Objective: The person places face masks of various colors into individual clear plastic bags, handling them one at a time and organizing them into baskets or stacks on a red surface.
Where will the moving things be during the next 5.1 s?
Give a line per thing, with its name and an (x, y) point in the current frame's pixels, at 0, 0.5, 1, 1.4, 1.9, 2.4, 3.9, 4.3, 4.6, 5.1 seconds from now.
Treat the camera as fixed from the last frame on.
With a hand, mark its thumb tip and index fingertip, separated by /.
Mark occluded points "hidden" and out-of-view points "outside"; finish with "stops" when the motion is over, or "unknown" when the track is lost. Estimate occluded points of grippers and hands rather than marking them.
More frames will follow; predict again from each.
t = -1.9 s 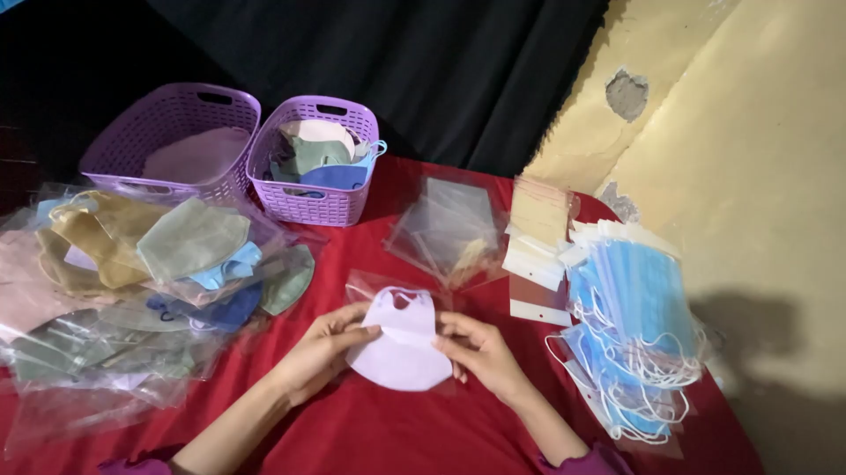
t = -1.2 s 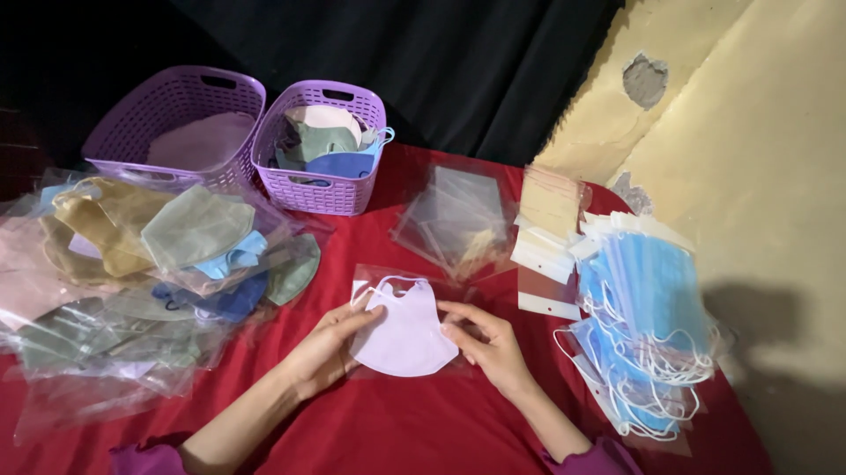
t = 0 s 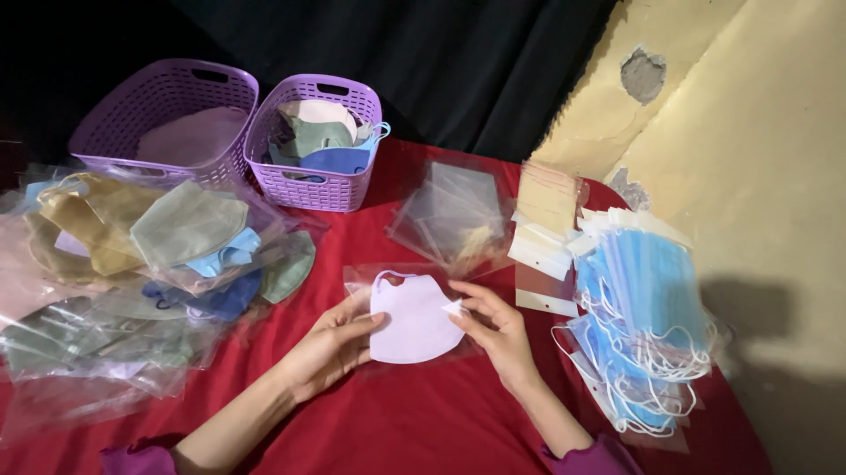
lilac face mask in clear plastic bag: (412, 321) (408, 319) (401, 320) (400, 330) (276, 249) (96, 221) stops
dark blue face mask: (336, 160) (336, 160) (336, 160) (336, 160) (336, 160) (336, 160) (371, 198) (382, 312) (366, 292) (366, 292)
clear plastic bag: hidden hidden hidden hidden hidden hidden hidden hidden (453, 259) (434, 306)
left hand: (385, 318)/(400, 288) (383, 314)/(394, 283) (379, 312)/(387, 269) (389, 327)/(399, 293) (271, 240)/(241, 209) (166, 148)/(169, 119) (303, 224)/(348, 191) (366, 341)/(372, 310) (410, 309)/(417, 309) (370, 269)/(417, 305)
right hand: (452, 316)/(451, 284) (457, 310)/(456, 301) (446, 323)/(443, 305) (443, 326)/(437, 305) (471, 298)/(457, 291) (459, 311)/(450, 296) (457, 305)/(451, 284) (463, 300)/(466, 286) (463, 301)/(464, 288) (447, 331)/(430, 323)

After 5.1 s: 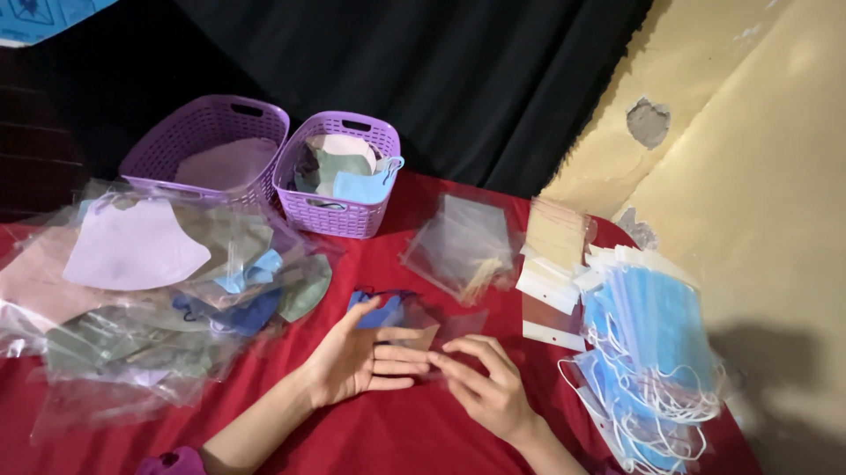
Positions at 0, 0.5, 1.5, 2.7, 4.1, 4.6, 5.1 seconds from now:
dark blue face mask: (377, 311) (377, 311) (424, 336) (445, 323) (451, 341) (447, 348) (437, 364)
clear plastic bag: (439, 338) (422, 373) (355, 288) (366, 293) (372, 300) stops
left hand: (379, 300)/(422, 337) (404, 359)/(424, 329) (341, 282)/(338, 264) (351, 288)/(350, 272) (358, 294)/(357, 276) stops
right hand: (450, 364)/(434, 354) (448, 377)/(447, 346) (467, 348)/(450, 342) (464, 348)/(446, 332) (464, 343)/(457, 316) (458, 341)/(458, 316) (449, 351)/(442, 343)

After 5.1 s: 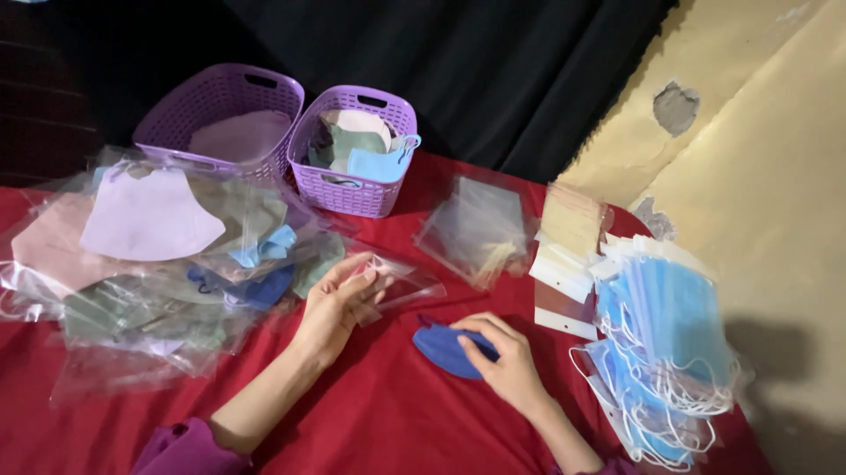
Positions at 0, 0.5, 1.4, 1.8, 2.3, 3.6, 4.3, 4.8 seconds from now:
dark blue face mask: (452, 350) (448, 362) (452, 341) (452, 344) (444, 336) (459, 324) (458, 325) (437, 347)
clear plastic bag: (389, 281) (397, 287) (404, 290) (412, 297) (413, 310) (404, 281) (414, 329) (407, 341)
left hand: (373, 276)/(373, 258) (396, 298)/(398, 266) (413, 315)/(414, 273) (430, 343)/(438, 296) (425, 340)/(434, 291) (329, 270)/(414, 265) (345, 265)/(421, 281) (397, 322)/(427, 282)
right hand: (462, 336)/(454, 328) (454, 348)/(452, 327) (463, 335)/(467, 312) (462, 337)/(472, 322) (473, 326)/(469, 314) (478, 323)/(474, 310) (483, 320)/(483, 301) (460, 343)/(455, 316)

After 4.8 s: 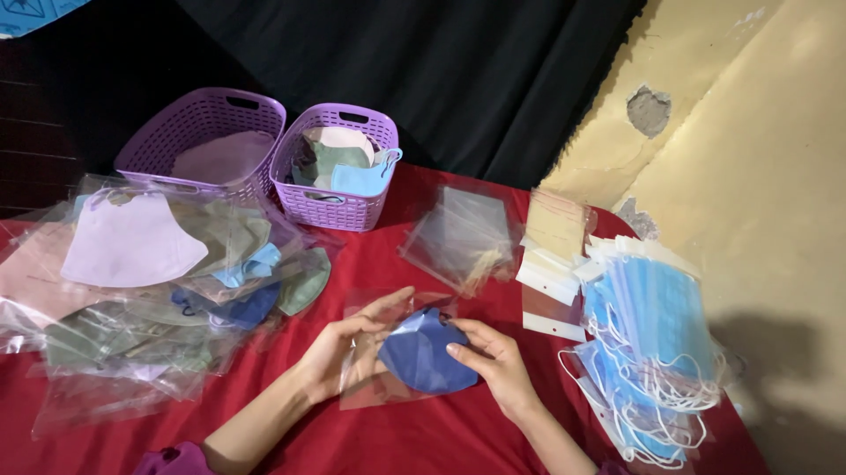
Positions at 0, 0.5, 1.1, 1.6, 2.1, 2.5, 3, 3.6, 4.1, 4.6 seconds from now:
dark blue face mask: (427, 354) (434, 331) (437, 359) (420, 348) (423, 346) (424, 349) (411, 348) (148, 222) (131, 244) (131, 244)
clear plastic bag: (397, 350) (406, 340) (416, 355) (415, 348) (411, 346) (415, 352) (411, 348) (142, 213) (133, 241) (133, 241)
left hand: (385, 331)/(414, 291) (398, 329)/(411, 294) (401, 330)/(426, 314) (404, 337)/(414, 304) (398, 324)/(414, 299) (400, 332)/(407, 300) (403, 332)/(396, 287) (135, 200)/(10, 122) (194, 167)/(192, 129) (345, 182)/(339, 159)
right hand: (449, 349)/(444, 323) (485, 319)/(475, 313) (460, 335)/(452, 324) (455, 346)/(451, 327) (461, 341)/(451, 328) (463, 342)/(451, 327) (453, 349)/(444, 328) (467, 332)/(461, 313) (461, 338)/(455, 317) (466, 330)/(466, 298)

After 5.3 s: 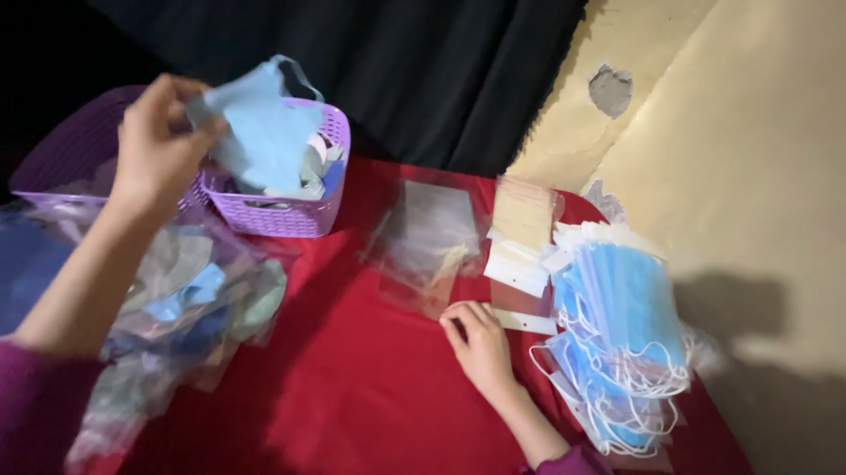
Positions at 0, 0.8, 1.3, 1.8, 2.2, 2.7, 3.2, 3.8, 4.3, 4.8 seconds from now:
light blue face mask: (262, 129) (333, 358) (327, 382) (327, 382) (317, 378) (390, 337) (440, 311) (436, 309) (415, 358) (424, 350)
clear plastic bag: (420, 274) (414, 275) (351, 340) (344, 295) (332, 296) (310, 288) (314, 288) (316, 290) (334, 306) (339, 308)
left hand: (221, 123)/(209, 101) (314, 317)/(326, 306) (327, 318)/(341, 318) (321, 320)/(325, 283) (310, 300)/(303, 279) (283, 280)/(272, 260) (284, 280)/(270, 257) (288, 282)/(274, 259) (323, 307)/(317, 282) (330, 315)/(328, 288)
right hand: (444, 319)/(447, 323) (441, 324)/(436, 321) (404, 376)/(396, 367) (406, 369)/(409, 339) outside/(318, 437) (415, 354)/(423, 331) (456, 329)/(465, 321) (455, 322)/(456, 319) (432, 341)/(429, 329) (443, 332)/(440, 327)

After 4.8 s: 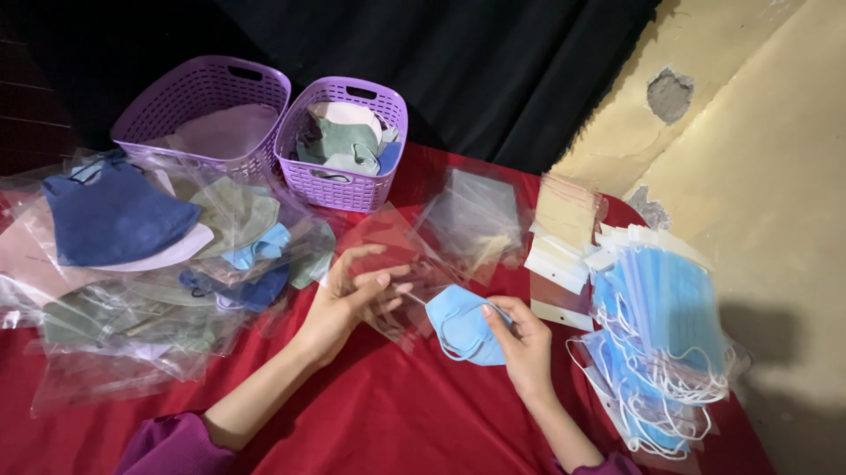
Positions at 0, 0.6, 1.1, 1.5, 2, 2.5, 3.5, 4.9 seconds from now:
light blue face mask: (467, 325) (452, 326) (458, 324) (458, 328) (447, 312) (443, 305) stops
clear plastic bag: (393, 274) (397, 297) (398, 293) (418, 310) (404, 293) (393, 288) (404, 297) (424, 292)
left hand: (384, 280)/(383, 255) (379, 273)/(383, 254) (377, 272)/(381, 253) (401, 309)/(407, 270) (406, 313)/(386, 247) (406, 306)/(377, 238) (412, 309)/(399, 257) (404, 295)/(423, 276)
right hand: (486, 310)/(483, 305) (450, 346)/(447, 352) (451, 344)/(454, 355) (452, 352)/(452, 360) (454, 349)/(479, 312) (453, 333)/(453, 312) (453, 334)/(440, 328) (460, 327)/(459, 329)

